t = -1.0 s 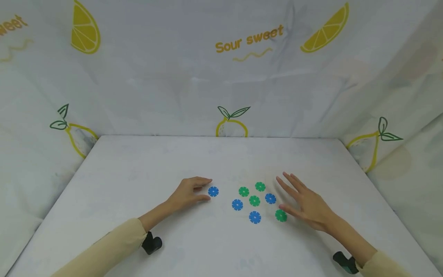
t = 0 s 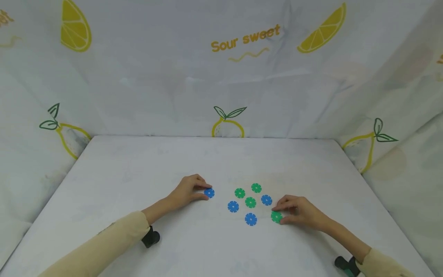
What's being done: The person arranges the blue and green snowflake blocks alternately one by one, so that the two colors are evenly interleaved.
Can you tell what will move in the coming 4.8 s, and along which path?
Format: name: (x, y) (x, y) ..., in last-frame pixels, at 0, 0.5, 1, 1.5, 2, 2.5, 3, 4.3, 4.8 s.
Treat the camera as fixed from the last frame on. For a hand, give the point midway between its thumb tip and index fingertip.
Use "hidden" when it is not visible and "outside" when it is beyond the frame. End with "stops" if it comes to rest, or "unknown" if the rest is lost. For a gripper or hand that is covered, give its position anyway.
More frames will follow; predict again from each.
blue snowflake block: (209, 193) (210, 194) (208, 194) (201, 184) (192, 174) (185, 163) stops
green snowflake block: (276, 217) (276, 217) (276, 217) (276, 217) (276, 217) (276, 217) (276, 217) (278, 210) (263, 188)
left hand: (215, 194) (216, 195) (214, 196) (205, 185) (196, 174) (189, 163) stops
right hand: (282, 218) (282, 219) (282, 219) (282, 219) (282, 219) (282, 219) (281, 219) (284, 211) (270, 189)

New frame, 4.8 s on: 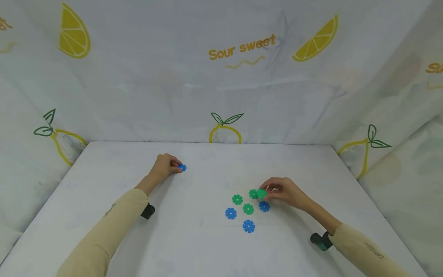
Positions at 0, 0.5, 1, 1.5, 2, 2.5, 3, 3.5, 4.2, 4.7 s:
green snowflake block: (261, 194) (240, 180) (225, 173) (211, 167) (202, 166) (195, 166) (194, 168) stops
right hand: (267, 195) (246, 181) (231, 175) (216, 167) (207, 166) (200, 166) stops

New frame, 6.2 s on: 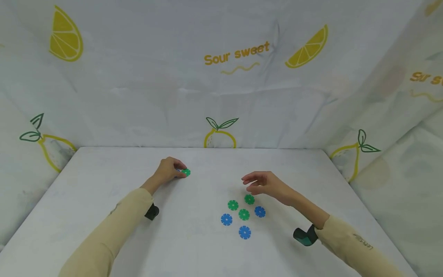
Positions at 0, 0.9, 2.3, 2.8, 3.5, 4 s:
blue snowflake block: (260, 212) (260, 212) (262, 213) (261, 207) (250, 192) (235, 186)
right hand: (251, 185) (269, 208) (267, 213) (267, 208) (256, 194) (240, 186)

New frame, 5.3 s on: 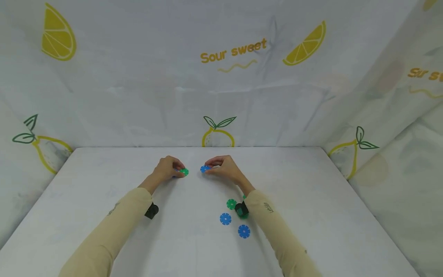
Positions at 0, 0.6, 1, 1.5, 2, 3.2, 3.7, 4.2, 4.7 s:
blue snowflake block: (205, 168) (197, 171) (195, 171) stops
left hand: (188, 172) (188, 172) (188, 173) (188, 172) (188, 172) (194, 170) (197, 172) stops
right hand: (210, 168) (202, 170) (200, 170) (199, 172) (203, 172) (209, 162) (232, 169) (255, 186) (256, 217)

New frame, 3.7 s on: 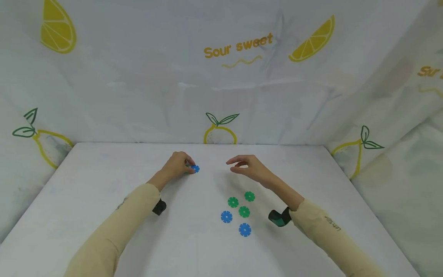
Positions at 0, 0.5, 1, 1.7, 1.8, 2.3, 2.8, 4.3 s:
green snowflake block: (244, 212) (244, 212) (244, 212) (244, 212) (244, 212) (245, 212) (246, 213) (231, 178)
right hand: (234, 167) (258, 185) (259, 216) (253, 214) (253, 214) (251, 215) (252, 215) (237, 181)

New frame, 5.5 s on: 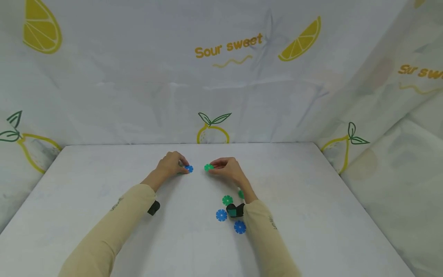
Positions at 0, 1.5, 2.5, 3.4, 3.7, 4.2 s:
green snowflake block: (208, 168) (199, 168) stops
left hand: (193, 170) (192, 169) (194, 169) (202, 169) stops
right hand: (215, 169) (205, 169) (205, 169) (234, 170) (240, 178) (238, 198)

